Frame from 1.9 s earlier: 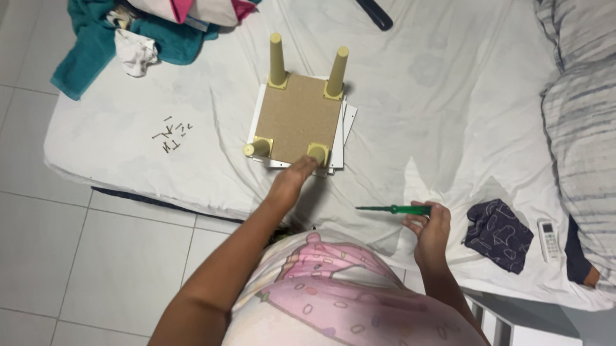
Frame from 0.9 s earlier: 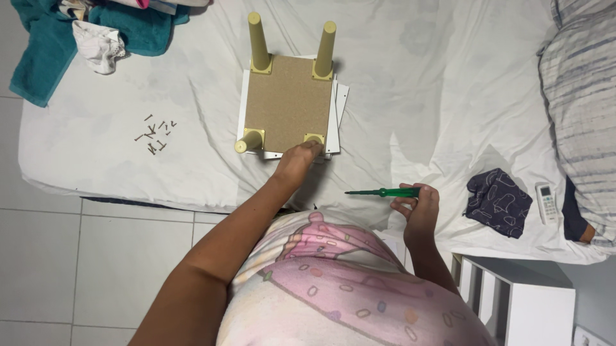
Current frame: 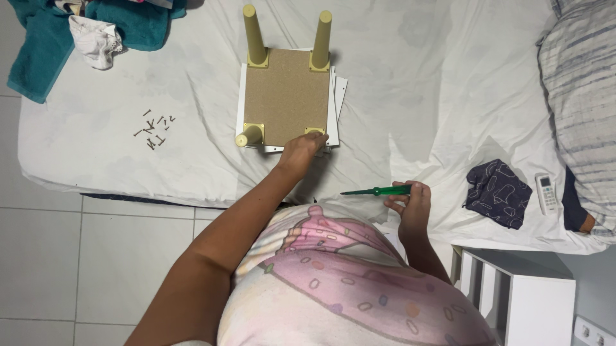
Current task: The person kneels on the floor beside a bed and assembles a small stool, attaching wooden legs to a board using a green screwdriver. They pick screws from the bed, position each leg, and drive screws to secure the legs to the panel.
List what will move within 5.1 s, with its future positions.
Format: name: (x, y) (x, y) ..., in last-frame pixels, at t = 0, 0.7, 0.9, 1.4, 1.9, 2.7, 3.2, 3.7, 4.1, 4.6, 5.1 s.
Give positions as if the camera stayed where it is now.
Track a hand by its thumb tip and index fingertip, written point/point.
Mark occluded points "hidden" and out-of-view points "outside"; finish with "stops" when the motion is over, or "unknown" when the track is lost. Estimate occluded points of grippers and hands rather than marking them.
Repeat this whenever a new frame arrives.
green screwdriver: (379, 191) (390, 211) (385, 211) (380, 208) (375, 211) (397, 195) (411, 183) (414, 212) (401, 124) (372, 141) (375, 150)
small metal screw: hidden hidden hidden hidden hidden hidden hidden (183, 137) (217, 144) (299, 162) (306, 163)
left hand: (312, 149)/(325, 137) (311, 150)/(310, 124) (311, 147)/(310, 124) (311, 145)/(310, 123) (311, 146)/(309, 121) (274, 171)/(274, 163) (192, 135)/(188, 132) (186, 134)/(187, 135) (257, 101)/(269, 96) (283, 162)/(291, 155) (297, 165)/(303, 161)
right hand: (418, 184)/(409, 184) (429, 208)/(422, 208) (423, 210)/(417, 209) (416, 205)/(409, 205) (411, 205)/(405, 205) (437, 189)/(435, 190) (451, 153)/(442, 162) (460, 145)/(442, 154) (454, 120)/(423, 127) (417, 113)/(391, 113) (432, 152)/(406, 149)

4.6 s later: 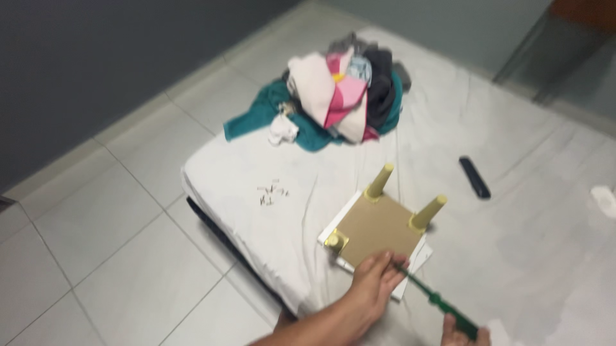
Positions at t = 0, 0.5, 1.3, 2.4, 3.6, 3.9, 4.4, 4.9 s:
green screwdriver: (438, 301) (438, 310) (430, 297) (427, 296) (415, 281) (413, 281) (412, 279) (405, 272)
small metal screw: (394, 262) (394, 269) (404, 247) (404, 275) hidden hidden hidden hidden
left hand: (385, 255)/(391, 256) (388, 266)/(392, 267) (402, 250)/(409, 253) (391, 293)/(399, 281) (393, 299)/(402, 287) (391, 298)/(401, 285) (391, 299)/(400, 286) (406, 282)/(404, 272)
right hand: (485, 302)/(463, 289) (489, 344)/(465, 326) (441, 325)/(450, 317) (433, 307)/(433, 298) (423, 280)/(415, 269) (425, 277)/(423, 278) (418, 273)/(419, 275) (408, 249)/(422, 254)

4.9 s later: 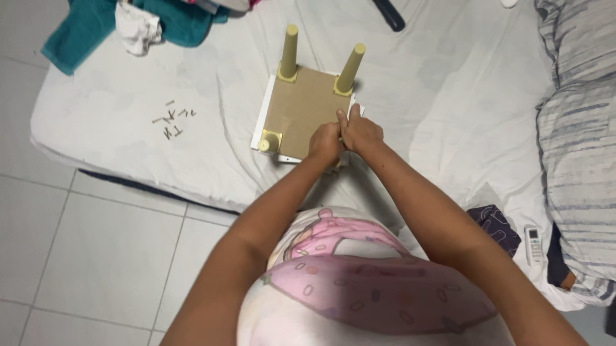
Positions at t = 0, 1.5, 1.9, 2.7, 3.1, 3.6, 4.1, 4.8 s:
green screwdriver: (343, 137) (346, 134) (350, 138) (359, 145) (361, 145) (358, 143) (355, 148) (356, 142)
left hand: (347, 146)/(342, 136) (348, 143)/(348, 135) (350, 148)/(344, 130) (350, 166)/(338, 161) (351, 166)/(339, 160) (353, 166)/(341, 160) (355, 165)/(344, 154) (356, 163)/(347, 156)
right hand: (339, 112)/(355, 110) (347, 126)/(359, 137) (357, 141)/(353, 134) (368, 148)/(358, 138) (365, 141)/(371, 128) (359, 132)/(370, 138) (368, 146)/(368, 145) (359, 140)/(363, 137)

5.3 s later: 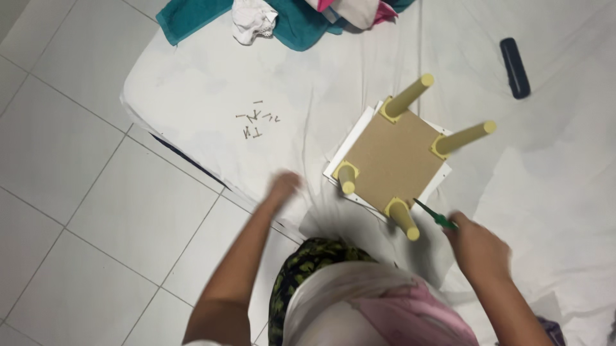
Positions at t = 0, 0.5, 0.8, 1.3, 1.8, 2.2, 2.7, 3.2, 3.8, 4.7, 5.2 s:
green screwdriver: (440, 219) (482, 263) (473, 284) (465, 288) (473, 286) (496, 268) (482, 246) (491, 287) (482, 258) (416, 189) (413, 189)
small metal screw: hidden hidden hidden hidden (290, 133) (292, 123) (407, 191) (402, 224) (399, 211) hidden hidden
left hand: (301, 178)/(305, 174) (279, 114)/(267, 109) (278, 116)/(273, 114) (275, 118)/(278, 118) (291, 133)/(285, 130) (293, 122)/(286, 123) (397, 193)/(403, 186) (397, 226)/(402, 219) (398, 215)/(402, 209) (393, 182)/(396, 180) (392, 184)/(394, 181)
right hand: (445, 231)/(452, 227) (484, 270)/(492, 264) (471, 286)/(479, 283) (471, 298)/(479, 293) (478, 302)/(489, 297) (496, 289)/(506, 284) (495, 277)/(506, 254) (509, 313)/(519, 301) (519, 285)/(501, 268) (429, 199)/(420, 193) (427, 198)/(420, 194)

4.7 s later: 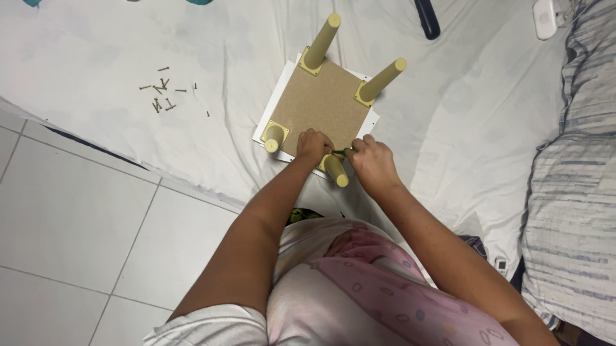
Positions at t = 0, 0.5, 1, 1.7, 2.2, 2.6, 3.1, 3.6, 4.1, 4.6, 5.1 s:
green screwdriver: (346, 152) (344, 153) (342, 150) (344, 160) (351, 162) (346, 160) (333, 158) (340, 158) (344, 158) (327, 175) (339, 202)
small stool with four yellow legs: (319, 109) (319, 109) (319, 109) (319, 109) (319, 109) (319, 109) (319, 109) (319, 109) (319, 109) (319, 109) (321, 123)
left hand: (329, 151)/(331, 149) (328, 152)/(330, 150) (342, 158)/(344, 146) (347, 170)/(343, 154) (342, 163)/(353, 150) (337, 166)/(343, 157) (337, 168)/(337, 155) (341, 168)/(347, 148) (340, 161)/(346, 149) (325, 155)/(332, 154) (328, 166)/(330, 163)
right hand: (359, 160)/(351, 155) (357, 159)/(351, 157) (346, 138)/(355, 135) (346, 145)/(358, 163) (352, 168)/(353, 158) (335, 159)/(349, 157) (339, 151)/(346, 158) (342, 151)/(353, 152) (350, 162)/(350, 155) (340, 161)/(350, 160) (336, 205)/(332, 186)

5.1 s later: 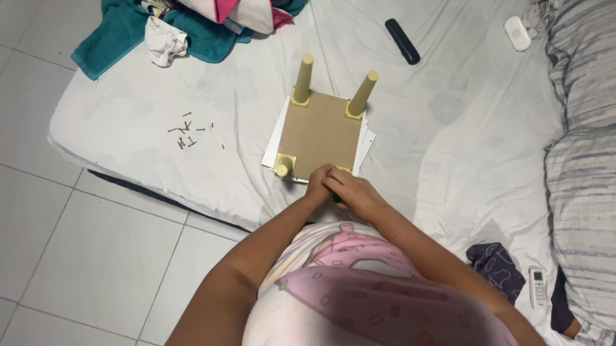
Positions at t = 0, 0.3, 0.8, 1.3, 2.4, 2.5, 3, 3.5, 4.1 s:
green screwdriver: (336, 197) (349, 162) (363, 165) (364, 163) (356, 145) (358, 144) (379, 187) (389, 198) (386, 188)
small metal screw: (222, 146) (222, 146) (222, 146) (222, 146) (228, 98) (241, 106) (346, 164) (360, 175) (355, 164)
left hand: (335, 177)/(336, 174) (339, 165)/(344, 155) (322, 175)/(314, 166) (322, 171)/(320, 172) (243, 118)/(242, 116) (271, 113)/(262, 108) (325, 134)/(326, 134) (331, 144)/(330, 143) (337, 149)/(334, 148)
right hand: (334, 201)/(326, 183) (354, 157)/(354, 150) (370, 150)/(376, 152) (381, 170)/(372, 157) (371, 148)/(376, 149) (374, 155)/(377, 145) (401, 207)/(395, 189) (413, 217)/(406, 200) (403, 206)/(403, 191)

